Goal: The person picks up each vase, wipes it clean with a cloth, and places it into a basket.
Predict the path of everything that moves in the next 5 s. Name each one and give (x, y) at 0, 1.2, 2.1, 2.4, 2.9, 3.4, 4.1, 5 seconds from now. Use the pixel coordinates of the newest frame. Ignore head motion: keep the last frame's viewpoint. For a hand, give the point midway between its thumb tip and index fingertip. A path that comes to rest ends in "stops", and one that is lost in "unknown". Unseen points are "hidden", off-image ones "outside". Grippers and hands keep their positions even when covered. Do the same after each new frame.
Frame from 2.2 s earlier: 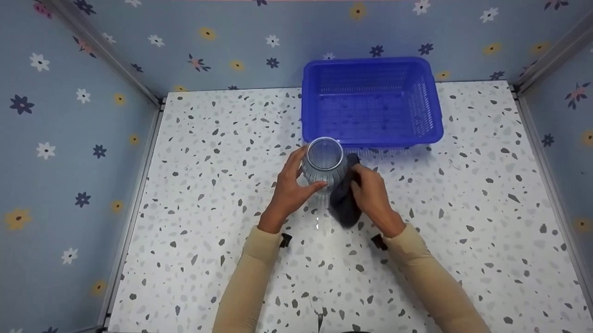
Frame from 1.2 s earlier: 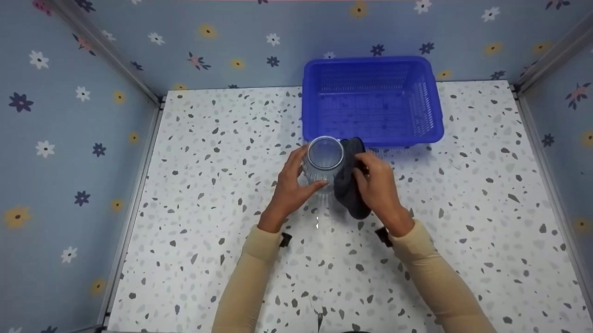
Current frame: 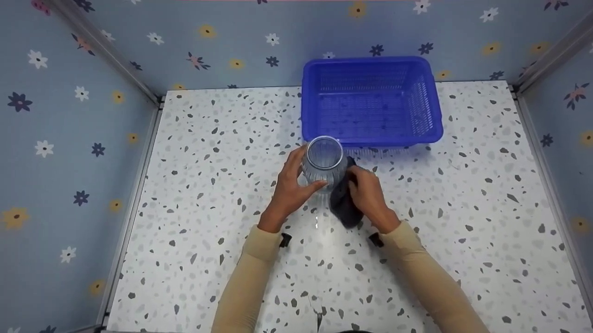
dark gray cloth: (345, 196) (347, 179) (343, 199) (346, 193) (346, 176) (348, 181) (343, 197) (346, 175)
right hand: (341, 173) (345, 160) (340, 178) (345, 171) (342, 155) (346, 160) (340, 176) (342, 153)

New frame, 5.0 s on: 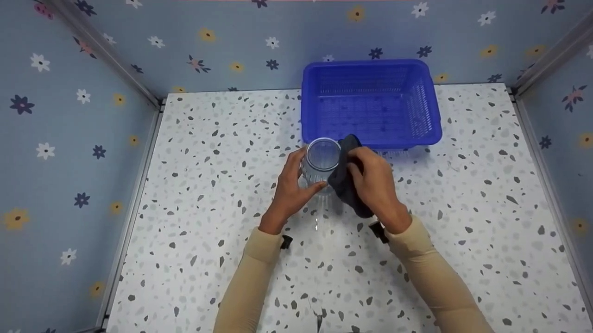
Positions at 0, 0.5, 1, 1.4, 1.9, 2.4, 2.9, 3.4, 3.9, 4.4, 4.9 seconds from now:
dark gray cloth: (346, 177) (347, 179) (348, 187) (342, 201) (344, 202) (345, 180) (348, 175) stops
right hand: (342, 155) (343, 157) (346, 166) (341, 178) (340, 176) (343, 159) stops

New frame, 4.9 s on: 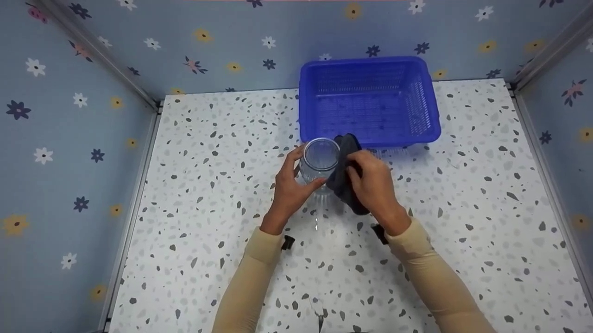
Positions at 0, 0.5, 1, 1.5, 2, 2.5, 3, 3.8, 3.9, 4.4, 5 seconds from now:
dark gray cloth: (344, 175) (346, 187) (342, 200) (346, 191) (342, 179) (342, 181) (342, 197) (346, 194) (347, 191) (343, 177) (346, 183)
right hand: (341, 157) (343, 168) (338, 179) (343, 169) (338, 158) (339, 161) (340, 176) (342, 171) (342, 167) (338, 156) (344, 162)

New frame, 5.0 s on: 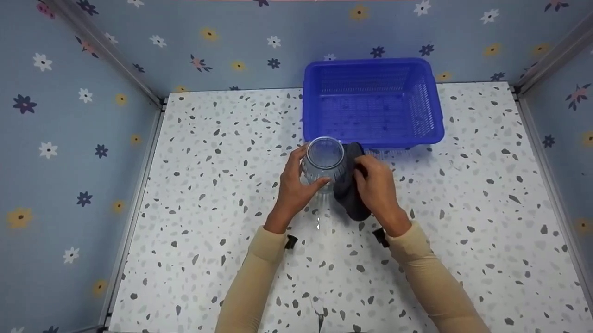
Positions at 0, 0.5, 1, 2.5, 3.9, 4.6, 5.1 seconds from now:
dark gray cloth: (348, 183) (344, 200) (347, 193) (348, 180) (349, 183) (346, 178) (346, 193)
right hand: (347, 161) (341, 177) (344, 171) (348, 158) (346, 161) (343, 158) (344, 170)

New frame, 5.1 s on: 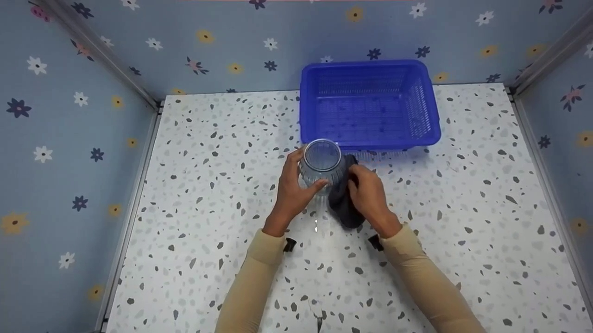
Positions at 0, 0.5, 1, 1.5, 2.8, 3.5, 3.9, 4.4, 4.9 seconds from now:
dark gray cloth: (344, 195) (342, 201) (347, 185) (343, 179) (343, 198) (343, 178) (342, 178) (344, 185) (339, 200)
right hand: (342, 172) (339, 179) (343, 163) (339, 158) (341, 175) (339, 157) (340, 159) (343, 161) (339, 174)

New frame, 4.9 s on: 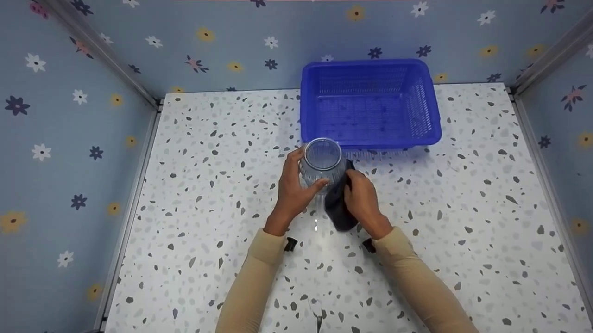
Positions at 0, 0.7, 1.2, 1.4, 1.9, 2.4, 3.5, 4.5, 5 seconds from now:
dark gray cloth: (339, 200) (346, 187) (344, 177) (345, 178) (342, 199) (344, 194) (346, 185) (346, 189) (343, 181)
right hand: (340, 173) (345, 163) (341, 153) (342, 154) (340, 173) (343, 169) (345, 161) (344, 166) (340, 159)

